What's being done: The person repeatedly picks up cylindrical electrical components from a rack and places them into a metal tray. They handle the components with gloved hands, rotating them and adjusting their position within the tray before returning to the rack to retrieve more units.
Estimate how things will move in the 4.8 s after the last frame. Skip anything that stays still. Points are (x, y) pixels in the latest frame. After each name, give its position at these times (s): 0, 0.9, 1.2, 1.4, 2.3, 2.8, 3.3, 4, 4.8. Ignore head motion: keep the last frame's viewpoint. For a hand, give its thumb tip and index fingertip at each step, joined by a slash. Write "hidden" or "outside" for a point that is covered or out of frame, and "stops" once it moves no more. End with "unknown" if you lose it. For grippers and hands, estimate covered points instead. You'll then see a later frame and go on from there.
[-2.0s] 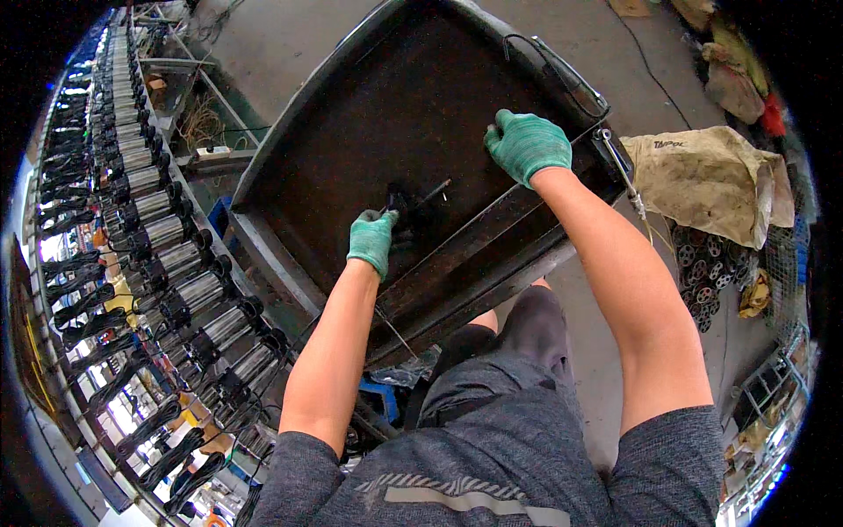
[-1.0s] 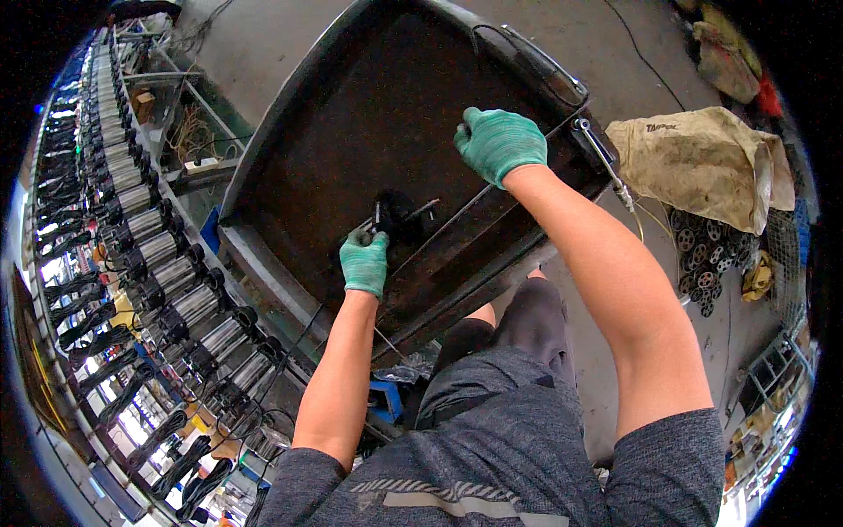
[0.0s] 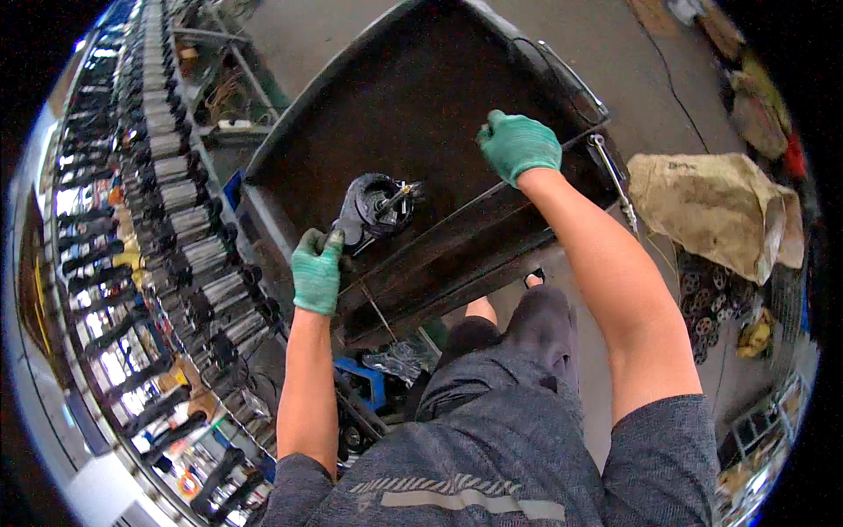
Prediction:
silver and black cylindrical pump with cable: (369, 211) (386, 326) (392, 322) (391, 323) (414, 293) stops
metal tube fitting with cross pin: (399, 196) (450, 288) (471, 274) (465, 280) hidden hidden hidden hidden hidden
metal T-handle socket wrench: hidden (336, 366) (336, 366) (336, 366) (353, 331) (367, 314) (362, 319) (365, 315) (360, 322)
left hand: (340, 231)/(333, 247) (409, 326)/(393, 337) (449, 300)/(434, 312) (443, 312)/(426, 310) (359, 336)/(349, 320) (354, 306)/(364, 307) (354, 314)/(362, 310) (355, 311)/(359, 305) (350, 321)/(353, 312)
right hand: (491, 129)/(498, 130) (489, 125)/(501, 121) (489, 124)/(504, 118) (489, 123)/(504, 115) (431, 271)/(429, 255) (435, 264)/(433, 249) stops

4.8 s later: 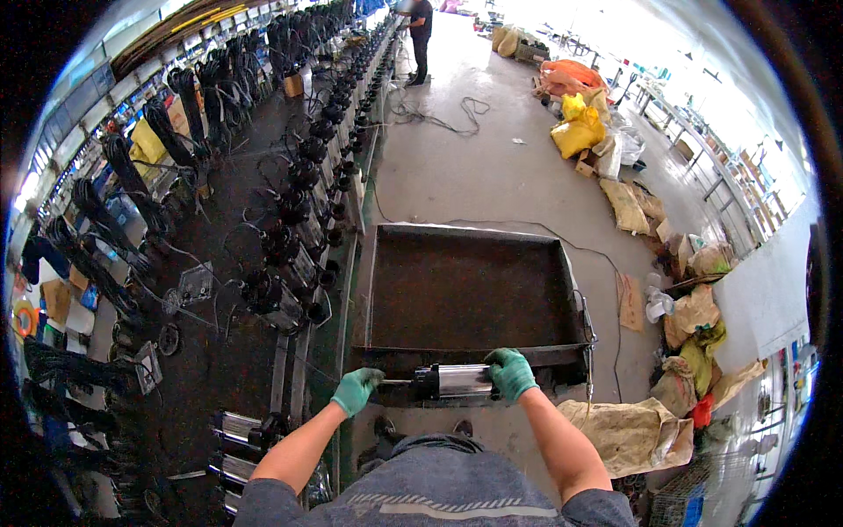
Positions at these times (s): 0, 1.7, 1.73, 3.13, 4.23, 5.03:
metal T-handle socket wrench: (393, 382) (378, 363) stops
left hand: (381, 376)/(382, 373) (428, 390)/(418, 368) (432, 390)/(421, 366) (431, 390)/(419, 365) (425, 387)/(413, 363) (403, 371)/(405, 377)
right hand: (491, 366)/(490, 360) (495, 361)/(492, 354) (498, 358)/(496, 352) (513, 387)/(513, 387) (515, 387)/(500, 379) (540, 376)/(537, 368)

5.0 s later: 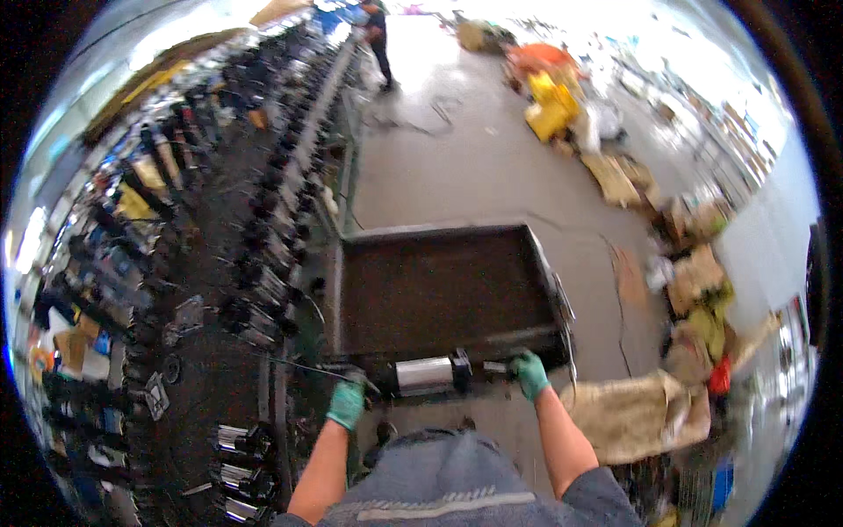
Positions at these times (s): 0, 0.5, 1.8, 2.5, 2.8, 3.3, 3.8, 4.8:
silver and black cylindrical pump with cable: (425, 375) (470, 365) (445, 377) (489, 360) (486, 360) (443, 368) (255, 401) (236, 404)
metal tube fitting with cross pin: (498, 368) (561, 347) stops
left hand: (365, 375)/(370, 381) (298, 356)/(320, 380) (271, 361)/(290, 374) (345, 340)/(361, 360) (341, 345)/(360, 364) (275, 365)/(301, 380) (159, 396)/(173, 393) (229, 308)/(226, 298)
right hand: (512, 364)/(508, 356) (572, 353)/(571, 350) (497, 358)/(506, 351) (511, 360)/(515, 357) (510, 362)/(515, 357) (511, 358)/(501, 342) (290, 383)/(294, 377) (386, 375)/(388, 379)

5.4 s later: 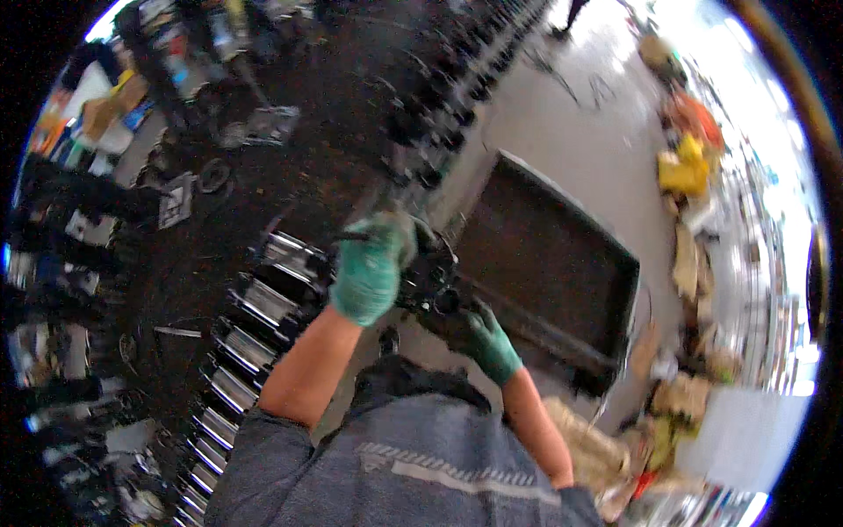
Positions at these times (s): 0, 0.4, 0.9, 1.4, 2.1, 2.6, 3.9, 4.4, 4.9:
silver and black cylindrical pump with cable: (424, 274) (498, 343) (503, 338) (502, 335) (495, 328) (492, 327) (493, 326) (494, 326) (506, 331)
metal tube fitting with cross pin: (612, 384) (612, 384) (612, 384) (612, 384) (605, 377) (555, 368) (553, 365) (557, 367) (544, 359)
left hand: (393, 215)/(401, 251) (446, 292)/(448, 300) (443, 314)/(430, 316) (478, 338)/(459, 313) (471, 335)/(457, 309) (468, 332)/(452, 306) (469, 333)/(454, 305) (469, 333)/(455, 307) (483, 338)/(468, 312)
right hand: (471, 319)/(466, 304) (549, 369)/(547, 351) (549, 345)/(555, 335) (566, 362)/(572, 356) (596, 382)/(596, 378) (551, 369)/(551, 360) (557, 354)/(547, 357) (570, 350)/(557, 354) (550, 345)/(541, 351)

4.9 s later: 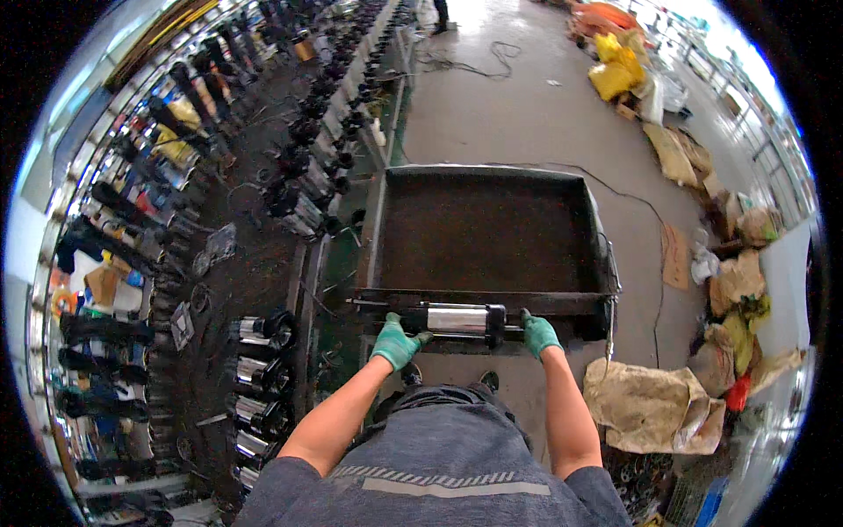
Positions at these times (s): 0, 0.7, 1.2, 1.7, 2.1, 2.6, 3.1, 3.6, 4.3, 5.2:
silver and black cylindrical pump with cable: (456, 320) (453, 322) (451, 322) (449, 323) (451, 323) (450, 322) (442, 322) (436, 322) stops
metal air nozzle with yellow hose: (611, 325) (611, 325) (611, 325) (611, 325) (611, 325) (611, 325) (606, 324) (597, 302) (542, 362) (596, 347)
left hand: (429, 336)/(407, 319) (426, 339)/(399, 323) (425, 338)/(399, 321) (423, 338)/(399, 321) (425, 338)/(402, 322) (423, 338)/(404, 320) (416, 336)/(398, 318) (409, 334)/(388, 317) (414, 330)/(392, 316) (408, 333)/(385, 318)
right hand: (520, 312)/(519, 322) (527, 320)/(524, 320) (521, 318)/(514, 317) (518, 323)/(515, 323) (526, 340)/(521, 314) (520, 331)/(517, 318) (599, 342)/(618, 337) (587, 288)/(601, 283) (532, 317)/(526, 322) (588, 317)/(590, 313)

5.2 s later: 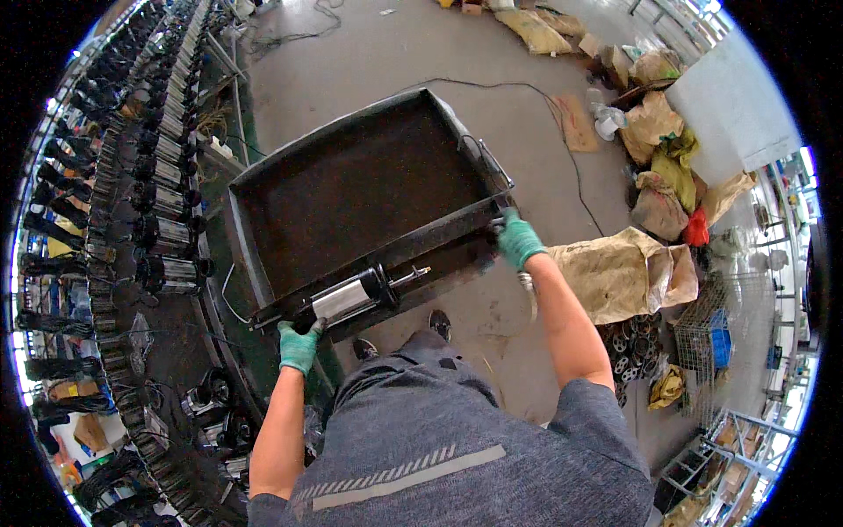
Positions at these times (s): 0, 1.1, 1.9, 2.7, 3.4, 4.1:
silver and black cylindrical pump with cable: (342, 302) (345, 298) (352, 295) (349, 297) (352, 297) (370, 289)
metal T-handle socket wrench: (266, 321) (266, 321) (274, 310) (288, 326) (300, 321) (301, 318)
metal air nozzle with yellow hose: (516, 257) (512, 232) stops
left hand: (321, 322)/(295, 317) (302, 323)/(291, 316) (266, 313)/(263, 304) (277, 329)/(286, 329) (297, 327)/(293, 310) (305, 326)/(301, 314)
right hand: (498, 227)/(498, 221) (359, 276)/(364, 265) (367, 266)/(373, 258) (360, 266)/(370, 261) (367, 266)/(375, 260) (385, 250)/(396, 245)

